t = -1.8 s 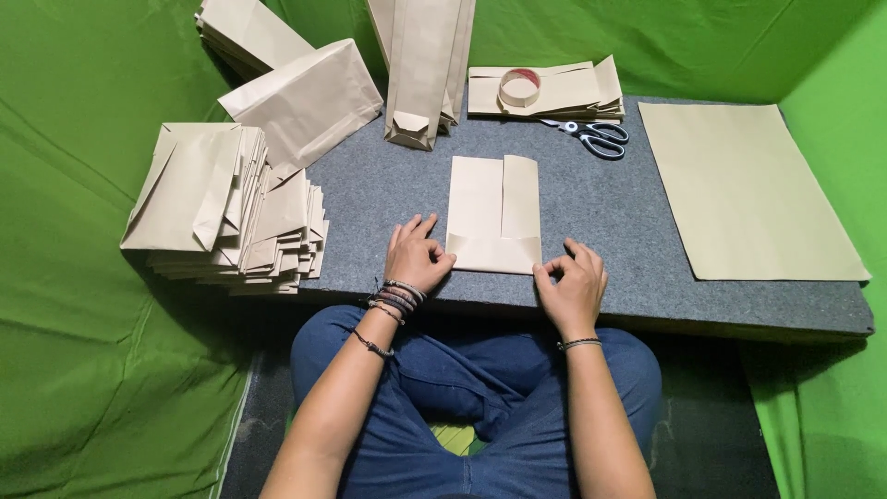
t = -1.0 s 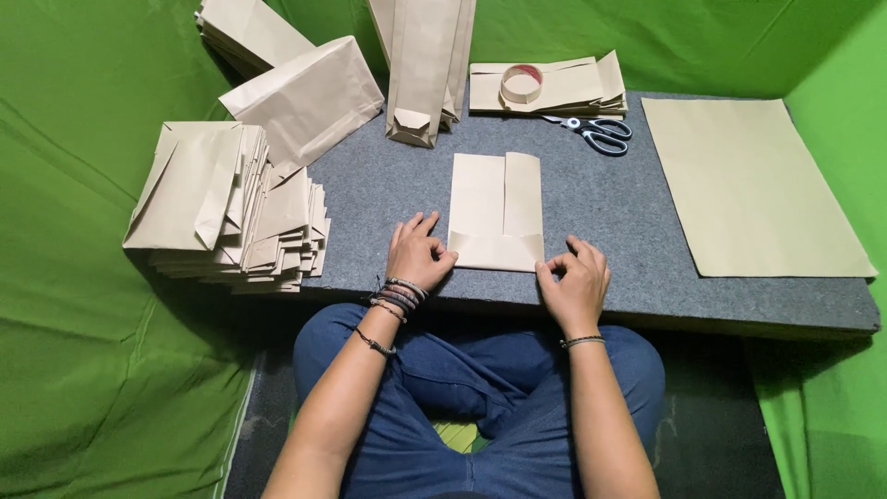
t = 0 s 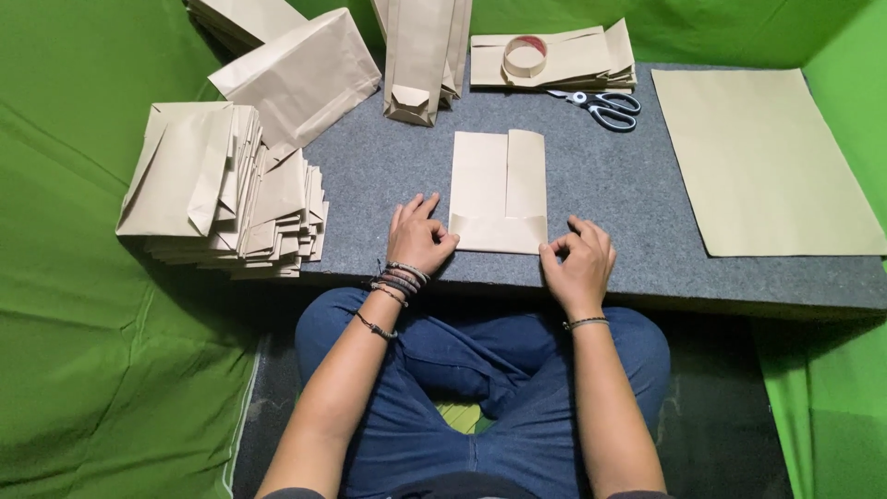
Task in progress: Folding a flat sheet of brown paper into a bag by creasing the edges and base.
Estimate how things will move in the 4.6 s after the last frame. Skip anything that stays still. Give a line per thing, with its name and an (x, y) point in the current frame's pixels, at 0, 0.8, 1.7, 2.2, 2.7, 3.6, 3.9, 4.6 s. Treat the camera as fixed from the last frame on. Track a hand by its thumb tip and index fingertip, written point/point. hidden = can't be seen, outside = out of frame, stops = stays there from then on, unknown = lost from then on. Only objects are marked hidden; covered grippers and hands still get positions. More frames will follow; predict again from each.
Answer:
left hand: (454, 240)/(443, 244) (454, 239)/(444, 242) (455, 241)/(444, 245) (460, 250)/(449, 244) (455, 259)/(447, 253) (451, 268)/(444, 257) stops

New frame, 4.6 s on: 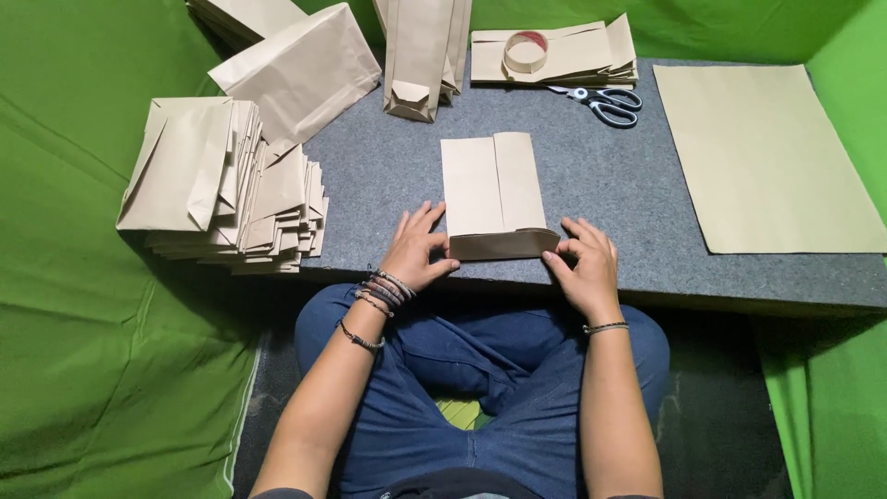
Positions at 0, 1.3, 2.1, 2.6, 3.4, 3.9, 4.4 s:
left hand: (457, 266)/(445, 257) (453, 247)/(444, 248) (454, 252)/(450, 243) (456, 259)/(454, 253) (449, 257)/(447, 252) (453, 250)/(445, 250) (454, 250)/(446, 250)

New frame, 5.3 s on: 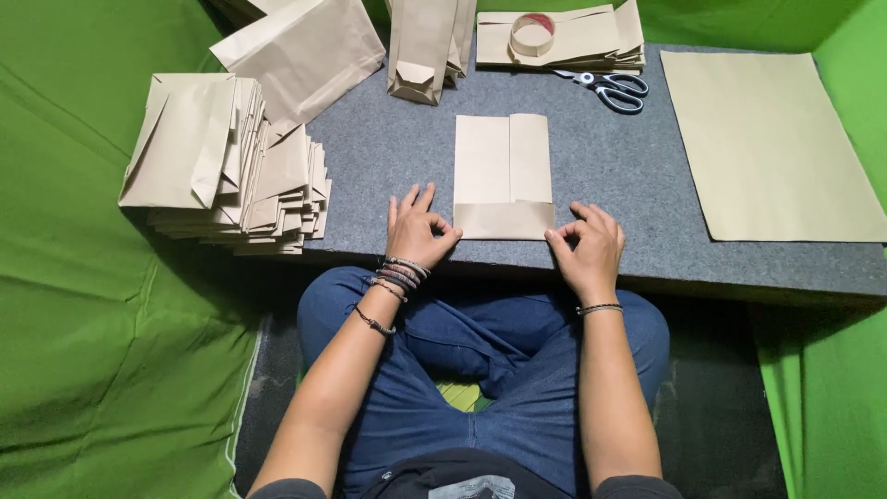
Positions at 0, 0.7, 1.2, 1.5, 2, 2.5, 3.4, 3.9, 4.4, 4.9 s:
left hand: (458, 234)/(449, 235) (458, 233)/(449, 233) (457, 233)/(449, 234) (458, 234)/(449, 234) (457, 235)/(437, 222) (457, 234)/(434, 219) (471, 231)/(431, 199) (462, 232)/(428, 199) stops
right hand: (547, 235)/(558, 241) (544, 234)/(558, 239) (545, 235)/(558, 240) (543, 235)/(558, 240) (547, 238)/(567, 233) (548, 239)/(569, 232) (545, 234)/(565, 228) (546, 235)/(567, 228) (551, 236)/(568, 227) (565, 235)/(573, 231)

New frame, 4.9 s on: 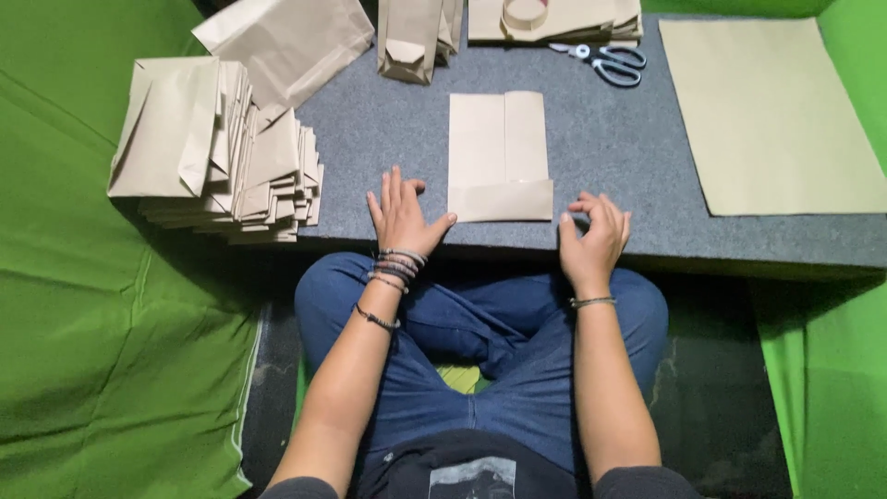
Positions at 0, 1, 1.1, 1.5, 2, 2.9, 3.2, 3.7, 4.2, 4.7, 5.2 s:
partly folded brown paper bag: (499, 157) (502, 160) (501, 162) (499, 176) (493, 185) (475, 170) (473, 173) stops
left hand: (454, 217)/(422, 188) (467, 232)/(461, 193) (471, 236)/(466, 201) (501, 262)/(502, 234) (511, 275)/(513, 252) (522, 181)/(520, 143) (521, 185)/(519, 146) stops
right hand: (563, 217)/(571, 213) (525, 223)/(537, 209) (526, 223)/(540, 208) (521, 228)/(547, 198) (520, 230)/(547, 197) (517, 193)/(531, 162) (513, 197)/(531, 165) (514, 200)/(531, 167) (555, 182)/(568, 161) (549, 183)/(563, 155) (571, 174)/(577, 153)

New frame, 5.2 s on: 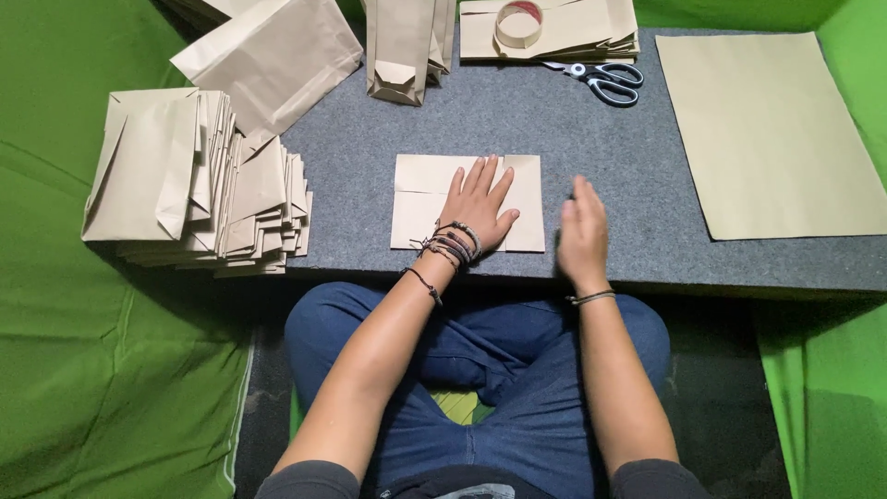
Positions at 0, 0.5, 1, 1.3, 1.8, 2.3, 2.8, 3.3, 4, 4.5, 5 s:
right hand: (571, 203)/(576, 178) (518, 209)/(546, 177) (511, 221)/(538, 184) (507, 234)/(532, 190) (509, 234)/(549, 195) (522, 262)/(547, 221) (519, 260)/(544, 220) (523, 260)/(548, 226) (518, 246)/(536, 212) (518, 210)/(538, 181) (515, 193)/(538, 164)

